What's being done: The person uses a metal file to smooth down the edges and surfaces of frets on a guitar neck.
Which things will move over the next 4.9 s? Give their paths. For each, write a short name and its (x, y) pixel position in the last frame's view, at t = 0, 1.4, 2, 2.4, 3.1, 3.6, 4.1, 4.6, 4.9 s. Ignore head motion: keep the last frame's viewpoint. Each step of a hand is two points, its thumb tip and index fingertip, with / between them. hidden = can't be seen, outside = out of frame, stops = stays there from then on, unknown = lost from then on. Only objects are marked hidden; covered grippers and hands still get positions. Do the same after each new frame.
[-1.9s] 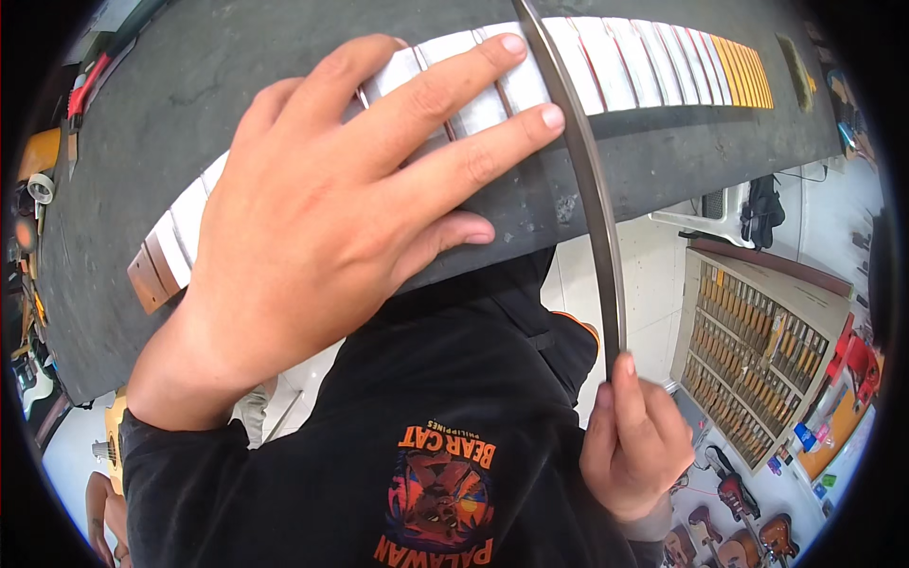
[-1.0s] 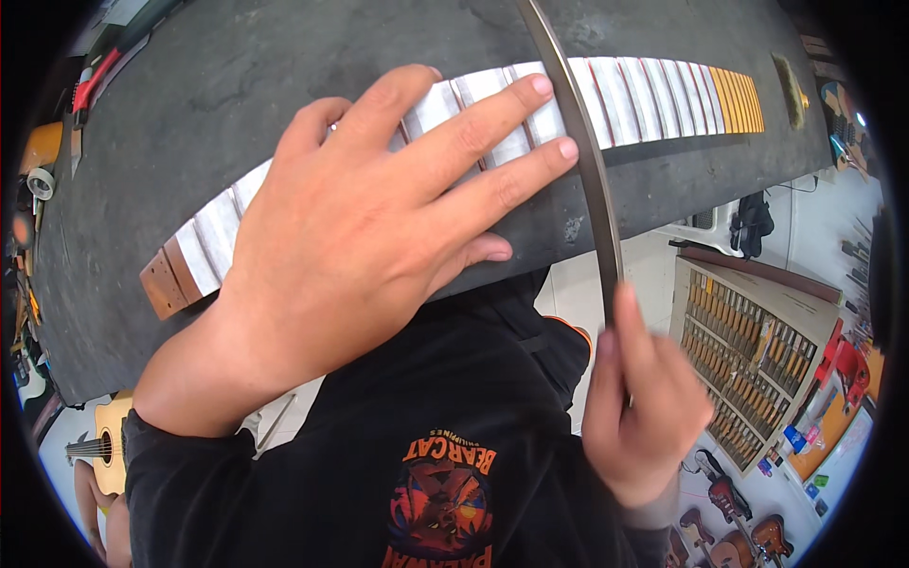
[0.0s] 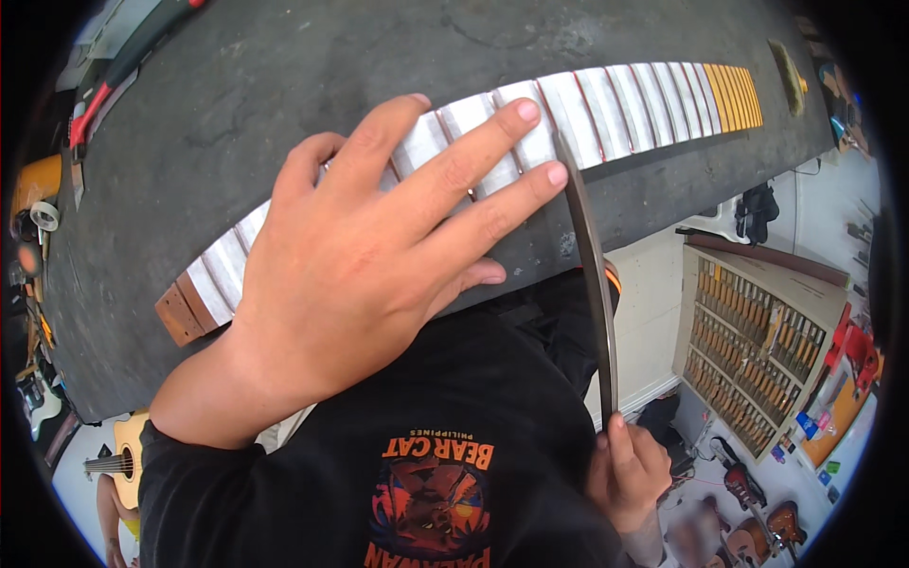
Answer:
long metal file with wooden handle: (602, 312) (574, 272) (564, 243) (563, 243) (569, 307) (542, 183) (560, 256) (552, 232) (561, 274)
left hand: (461, 271)/(535, 180) (472, 283)/(522, 180) (474, 295)/(510, 172) stops
right hand: (603, 436)/(615, 410) (600, 428)/(610, 386) (588, 400)/(599, 355) (593, 406)/(609, 361) (600, 443)/(611, 406) (590, 322)/(588, 249) (606, 421)/(616, 374) (593, 406)/(603, 366) (604, 434)/(613, 396)

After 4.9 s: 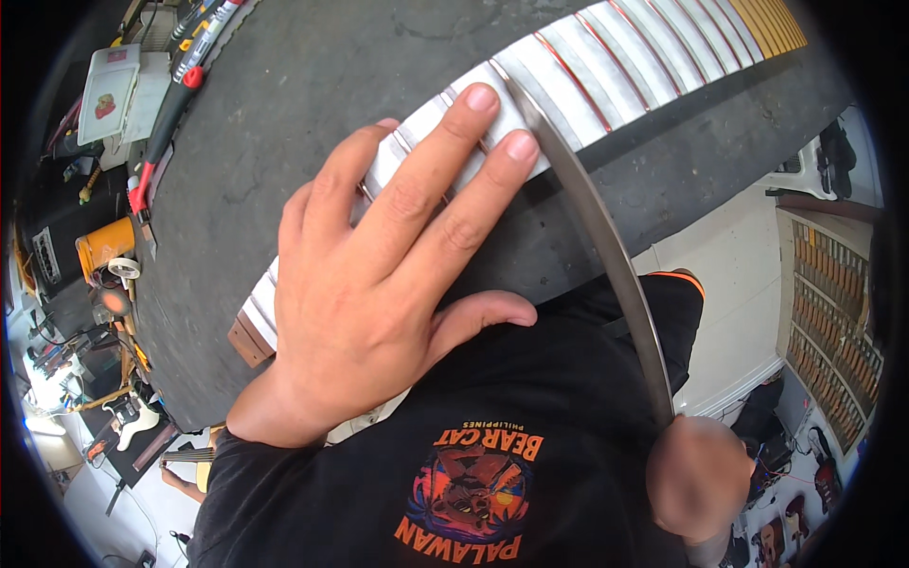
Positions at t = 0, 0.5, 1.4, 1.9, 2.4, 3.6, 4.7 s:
long metal file with wooden handle: (621, 270) (576, 204) (574, 198) (566, 164) (687, 274) (624, 245) (553, 152)
left hand: (512, 311)/(497, 147) (507, 311)/(484, 143) (508, 309)/(484, 138) (515, 306)/(491, 140) (512, 309)/(512, 162) (474, 275)/(493, 153) (471, 269)/(488, 152)
right hand: (668, 454)/(674, 416) (640, 374)/(641, 321) (638, 353)/(633, 289) (649, 324)/(630, 253) (680, 449)/(700, 406) (660, 428)/(664, 388) (617, 264)/(589, 183)

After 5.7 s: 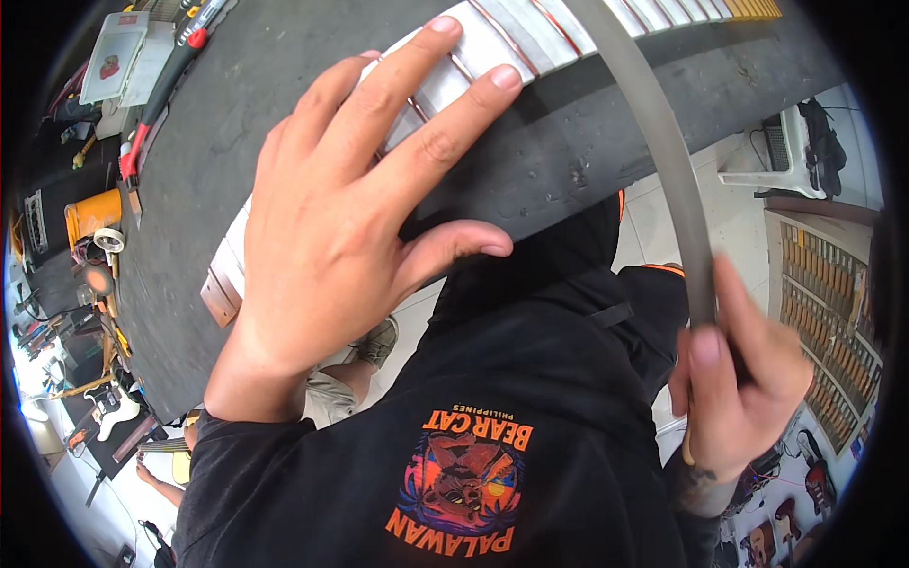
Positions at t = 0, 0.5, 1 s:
long metal file with wooden handle: (670, 159) (657, 215) (677, 232)
left hand: (457, 220)/(471, 86) (485, 216)/(473, 47) (310, 307)/(236, 187)
right hand: (696, 332)/(703, 246) (679, 401)/(688, 347) (667, 411)/(680, 364)

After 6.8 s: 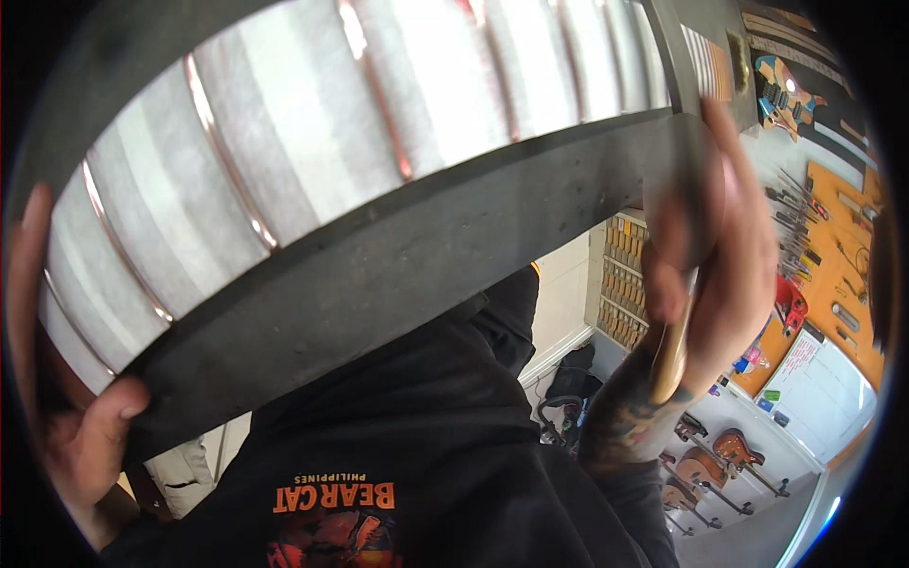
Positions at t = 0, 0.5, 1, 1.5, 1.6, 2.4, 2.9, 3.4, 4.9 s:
long metal file with wooden handle: (679, 64) (611, 215) (575, 203) (576, 212) (575, 213) (594, 226) (625, 238) (662, 97) (567, 232)
right hand: (732, 168)/(689, 105) (626, 386)/(633, 332) (621, 357)/(622, 312) (632, 354)/(624, 312) (631, 353)/(621, 312) (623, 384)/(619, 342) (615, 400)/(614, 357) (705, 161)/(662, 110) (617, 387)/(592, 344)

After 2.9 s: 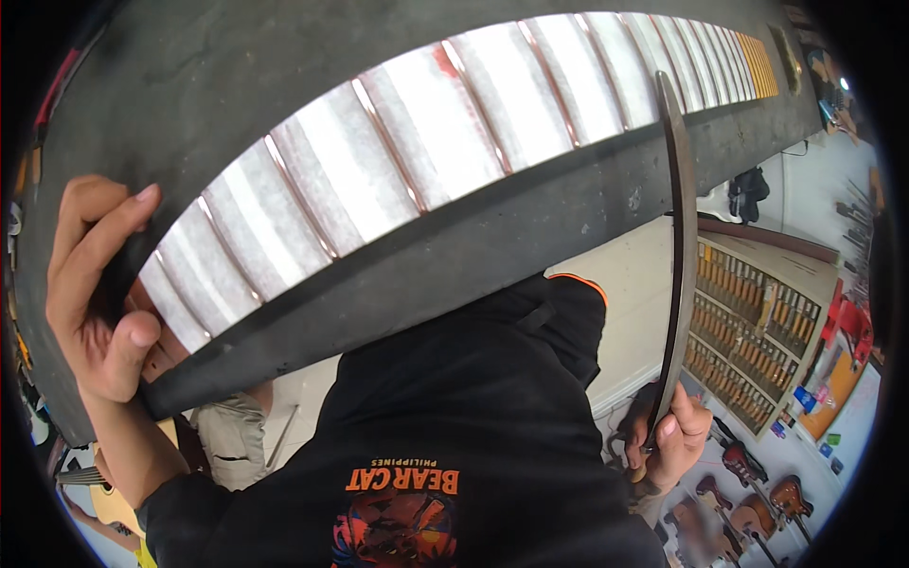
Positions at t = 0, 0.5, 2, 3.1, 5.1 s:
long metal file with wooden handle: (685, 256) (699, 103) (630, 249) (664, 242) (724, 245)
left hand: (160, 338)/(140, 194) (181, 358)/(156, 201) (156, 325)/(146, 205) (158, 307)/(158, 198) unknown
right hand: (664, 425)/(667, 379) (742, 163)/(705, 117) (669, 412)/(649, 365) (664, 421)/(672, 386) (675, 425)/(682, 380)

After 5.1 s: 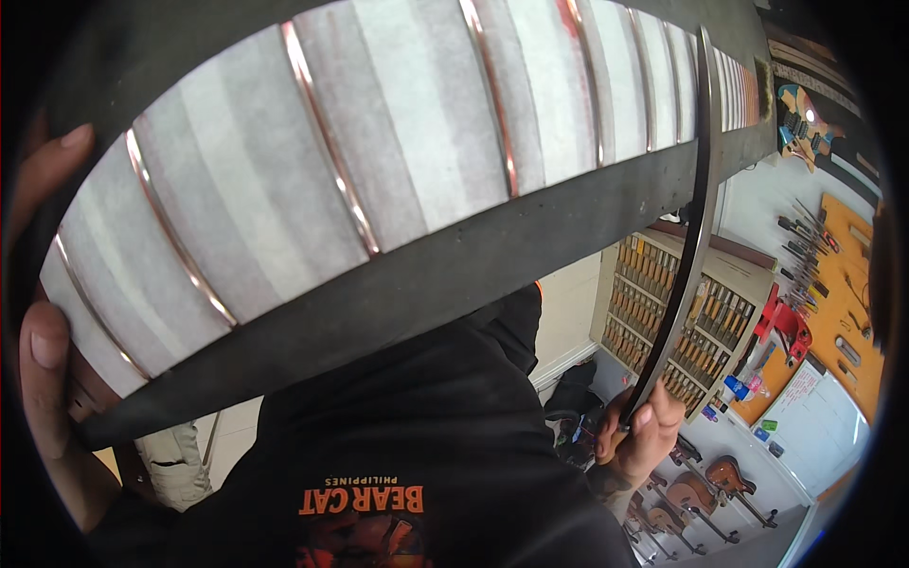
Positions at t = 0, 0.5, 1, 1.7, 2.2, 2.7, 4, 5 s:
long metal file with wooden handle: (696, 248) (700, 207) (691, 104) (602, 206) (589, 196) (603, 212) (627, 198) (600, 233)
right hand: (643, 413)/(651, 371) (660, 386)/(658, 333) (737, 159)/(691, 112) (637, 397)/(627, 335) (630, 399)/(629, 339) (628, 382)/(632, 331) (640, 403)/(654, 348) (609, 432)/(625, 397)

